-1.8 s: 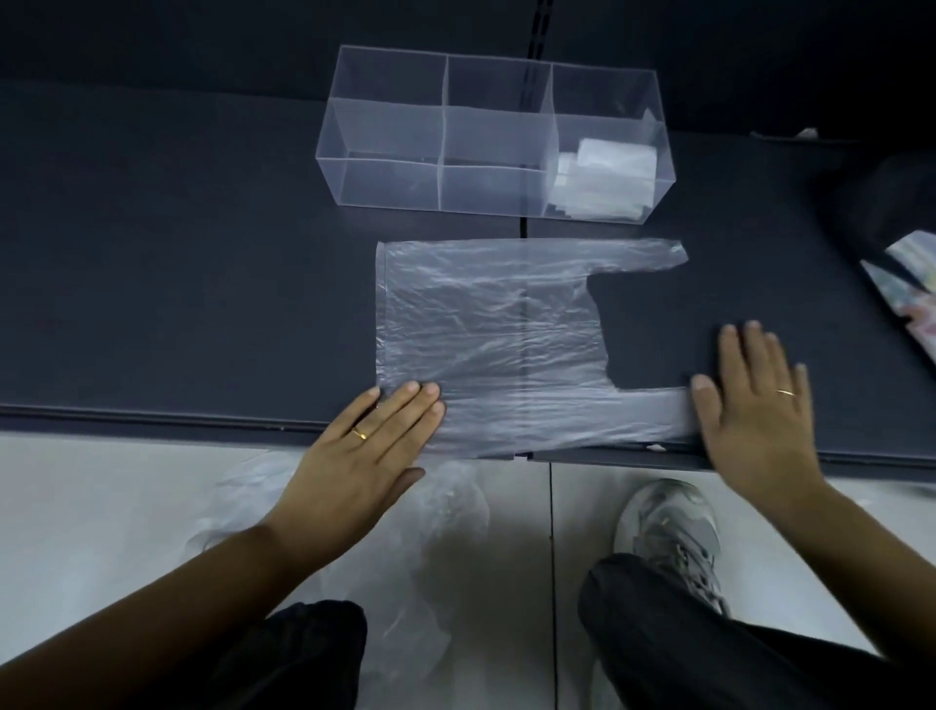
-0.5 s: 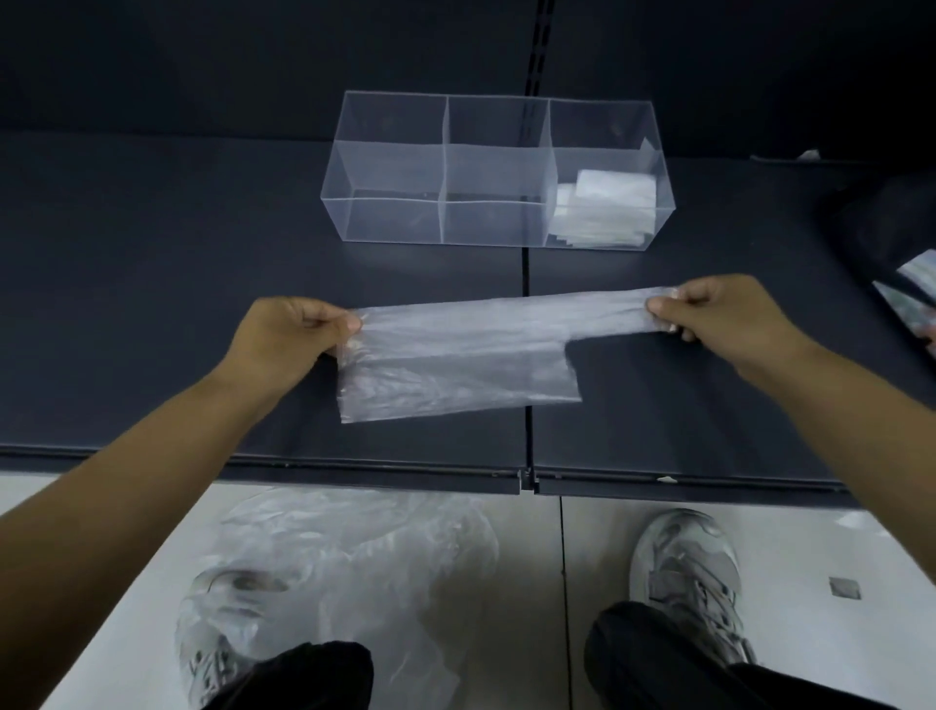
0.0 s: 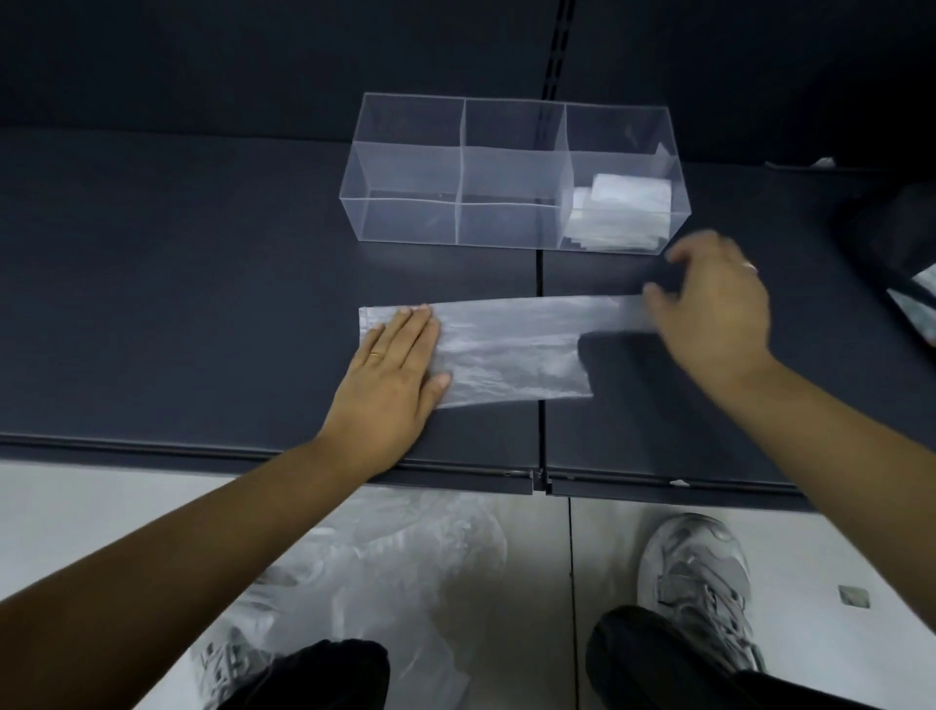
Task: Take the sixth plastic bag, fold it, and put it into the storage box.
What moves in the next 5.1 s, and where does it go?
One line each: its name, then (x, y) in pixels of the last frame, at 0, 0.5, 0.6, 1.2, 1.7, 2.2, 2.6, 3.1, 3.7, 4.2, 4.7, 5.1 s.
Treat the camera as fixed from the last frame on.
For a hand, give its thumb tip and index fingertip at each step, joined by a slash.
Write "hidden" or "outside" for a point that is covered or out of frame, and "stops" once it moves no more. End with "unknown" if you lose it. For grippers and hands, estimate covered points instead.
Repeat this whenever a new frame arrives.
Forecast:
translucent plastic bag: (497, 347) (491, 353) (499, 352) (502, 349) (492, 341) (492, 347) (496, 343) (482, 343) (523, 337) (543, 390) (563, 363) (524, 397)
left hand: (445, 365)/(432, 313) (460, 402)/(413, 322) (445, 404)/(391, 318) (493, 443)/(477, 355) (463, 404)/(473, 380) (377, 347)/(386, 353) (392, 342)/(395, 318) (474, 426)/(453, 343) (474, 423)/(455, 348) (513, 442)/(510, 354) (617, 396)/(647, 383) (501, 352)/(525, 353)
right hand: (655, 288)/(673, 264) (531, 343)/(540, 286) (574, 334)/(588, 279) (576, 389)/(579, 398) (515, 450)/(503, 351) (572, 330)/(580, 343) (565, 318)/(573, 332) (488, 364)/(481, 306) (648, 310)/(655, 288) (673, 452)/(683, 456) (707, 330)/(634, 332) (571, 430)/(573, 432)

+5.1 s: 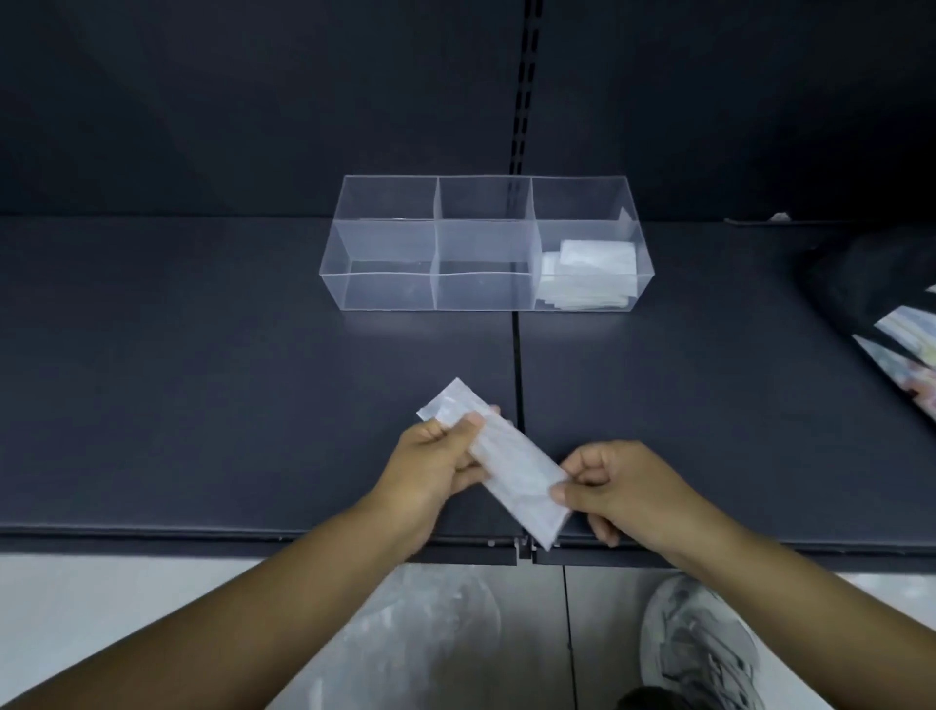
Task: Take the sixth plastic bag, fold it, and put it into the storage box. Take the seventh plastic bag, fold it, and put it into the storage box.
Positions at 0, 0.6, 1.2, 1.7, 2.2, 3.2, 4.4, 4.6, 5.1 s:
translucent plastic bag: (505, 461) (493, 439) (499, 438) (491, 431) (497, 431) (599, 248) stops
left hand: (479, 416)/(503, 416) (559, 571)/(534, 469) (495, 435)/(513, 442) (462, 414)/(465, 389) (508, 460)/(477, 378) (468, 442)/(466, 435) (341, 505)/(333, 426) (289, 505)/(300, 439) (292, 375)/(394, 399)
right hand: (553, 493)/(555, 495) (539, 470)/(545, 484) (528, 458)/(526, 443) (520, 431)/(519, 438) (506, 446)/(522, 446) (624, 243)/(631, 235) (381, 684)/(328, 603) (374, 640)/(326, 571) (576, 352)/(585, 365)

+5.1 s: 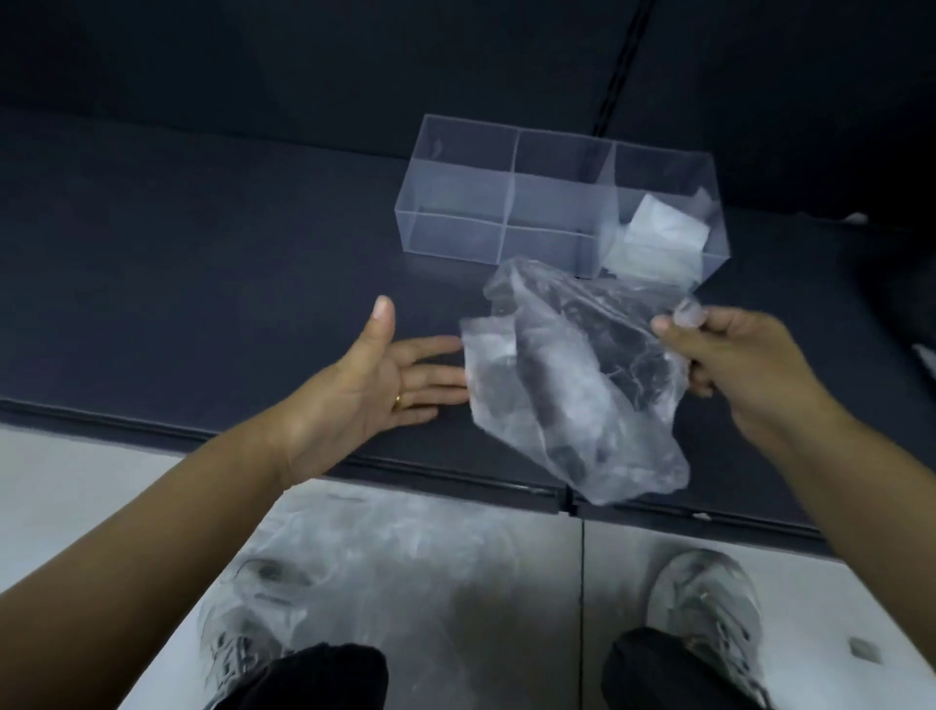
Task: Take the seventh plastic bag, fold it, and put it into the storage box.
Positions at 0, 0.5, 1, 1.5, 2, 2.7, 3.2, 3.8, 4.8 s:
translucent plastic bag: (578, 381) (599, 390) (595, 386) (545, 424) (525, 396) (514, 409) (526, 416) (559, 422) (483, 407)
left hand: (391, 298)/(464, 342) (574, 337)/(499, 285) (604, 425)/(610, 364) (559, 423)/(553, 448) (402, 335)/(376, 352) (532, 318)/(534, 325) (490, 291)/(487, 326) (581, 297)/(560, 304) (397, 285)/(401, 313)
right hand: (650, 319)/(658, 334) (685, 424)/(648, 351) (665, 376)/(635, 376) (596, 393)/(601, 385) (706, 379)/(698, 387) (643, 344)/(621, 347) (637, 319)/(616, 336) (573, 301)/(572, 329) (692, 303)/(680, 346)

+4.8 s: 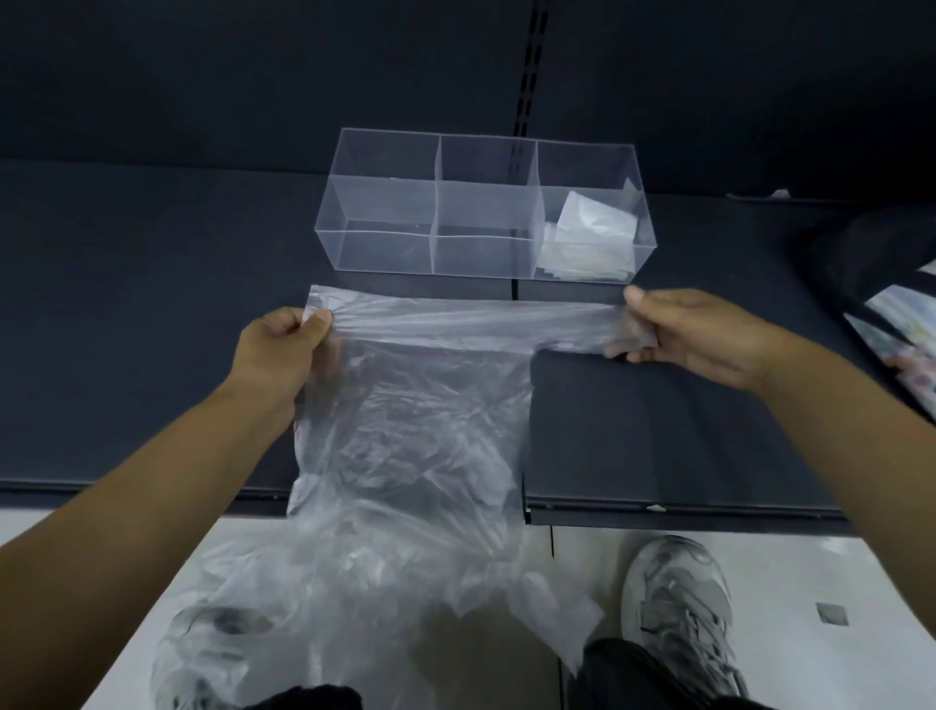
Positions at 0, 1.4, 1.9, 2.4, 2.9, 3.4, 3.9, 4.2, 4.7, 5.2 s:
translucent plastic bag: (424, 425) (445, 388) (446, 382) (458, 409) (484, 396) (458, 410) (443, 408) (414, 419) (431, 378) (440, 374)
left hand: (325, 308)/(331, 337) (354, 401)/(353, 403) (330, 404)/(343, 432) (376, 487)/(339, 474) (404, 441)/(379, 376) (381, 469)/(354, 391) (381, 525)/(399, 500) (291, 492)/(321, 487) (305, 347)/(305, 365) (364, 384)/(370, 365)
right hand: (617, 298)/(616, 341) (611, 451)/(613, 442) (651, 428)/(662, 420) (684, 436)/(693, 428) (390, 426)/(395, 362) (669, 393)/(703, 353) (468, 513)/(457, 496) (612, 494)/(614, 508) (592, 328)/(601, 340) (589, 327)/(610, 339)

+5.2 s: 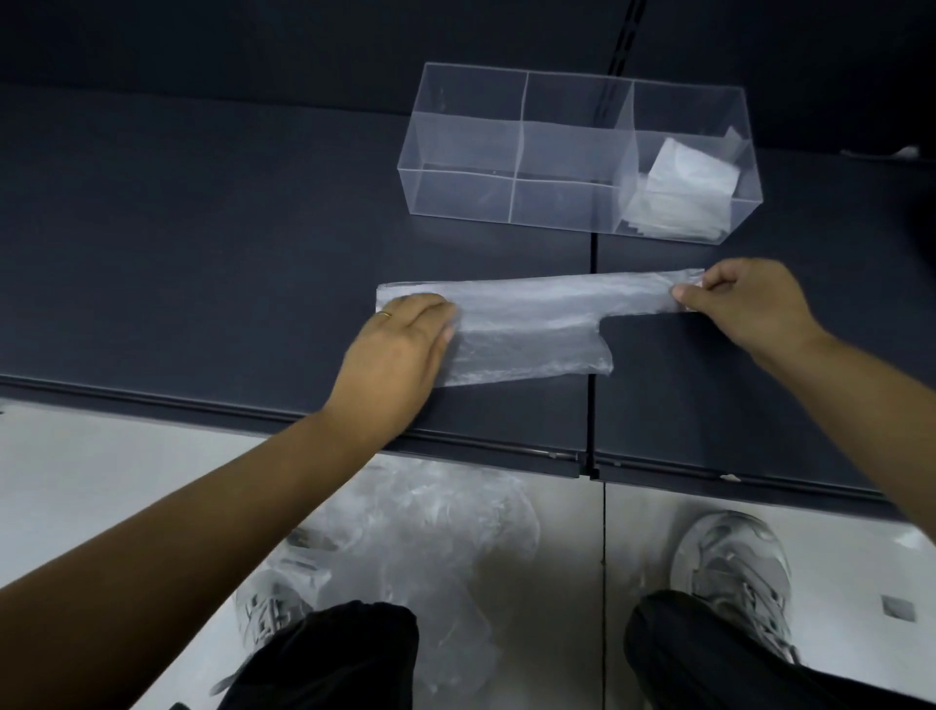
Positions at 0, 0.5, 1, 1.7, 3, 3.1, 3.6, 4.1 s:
translucent plastic bag: (512, 325) (536, 322) (511, 329) (546, 336) (549, 334) (575, 326) (555, 336) (572, 357)
left hand: (440, 327)/(444, 310) (465, 361)/(434, 292) (460, 382)/(411, 284) (481, 388)/(499, 354) (523, 418)/(504, 339) (525, 420)/(508, 340) (524, 417)/(505, 345) (519, 408)/(502, 350)
right hand: (670, 289)/(694, 302) (447, 333)/(432, 280) (605, 336)/(629, 274) (626, 380)/(630, 378) (584, 332)/(577, 279) (514, 382)/(510, 319) (714, 327)/(716, 292) (717, 380)/(726, 365)

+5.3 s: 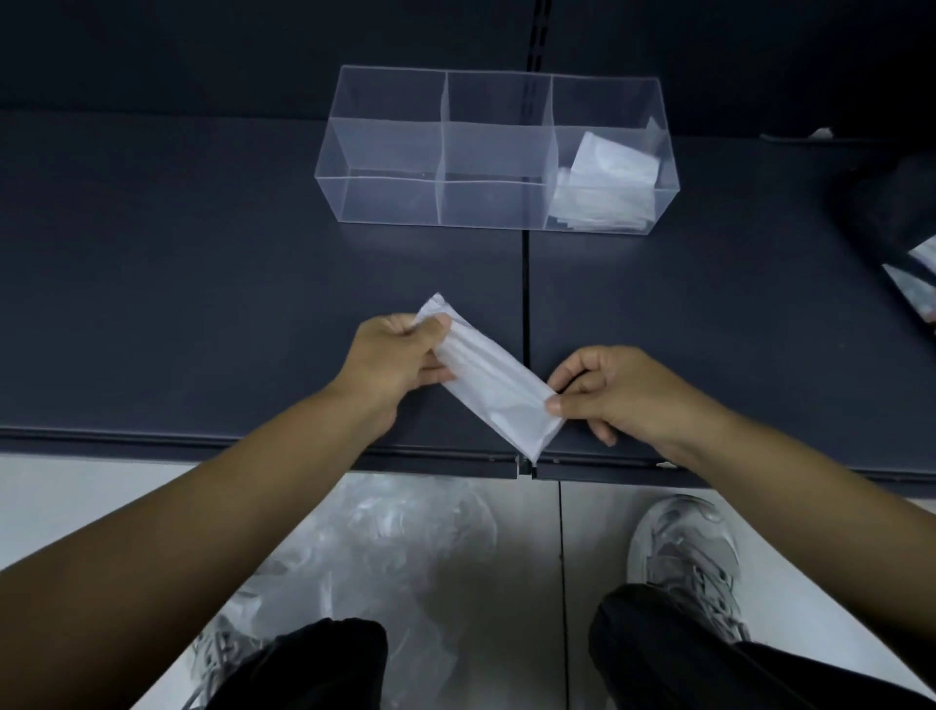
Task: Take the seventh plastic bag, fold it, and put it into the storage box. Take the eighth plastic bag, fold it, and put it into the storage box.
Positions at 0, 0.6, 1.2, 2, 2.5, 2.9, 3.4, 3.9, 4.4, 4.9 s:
translucent plastic bag: (490, 381) (495, 374) (489, 356) (484, 348) (479, 348) (466, 354) (490, 164) (493, 202) stops
left hand: (446, 318)/(455, 330) (534, 466)/(521, 396) (469, 334)/(486, 356) (486, 379)/(459, 306) (492, 382)/(427, 306) (473, 341)/(463, 334) (422, 371)/(416, 376) (393, 403)/(381, 347) (371, 419)/(359, 353) (245, 281)/(319, 300)
right hand: (546, 407)/(552, 395) (556, 400)/(553, 400) (506, 366)/(517, 364) (490, 367)/(510, 369) (508, 355)/(514, 338) (493, 333)/(494, 309) (519, 156)/(534, 151) (500, 134)/(529, 130) (393, 608)/(404, 593) (589, 277)/(592, 304)

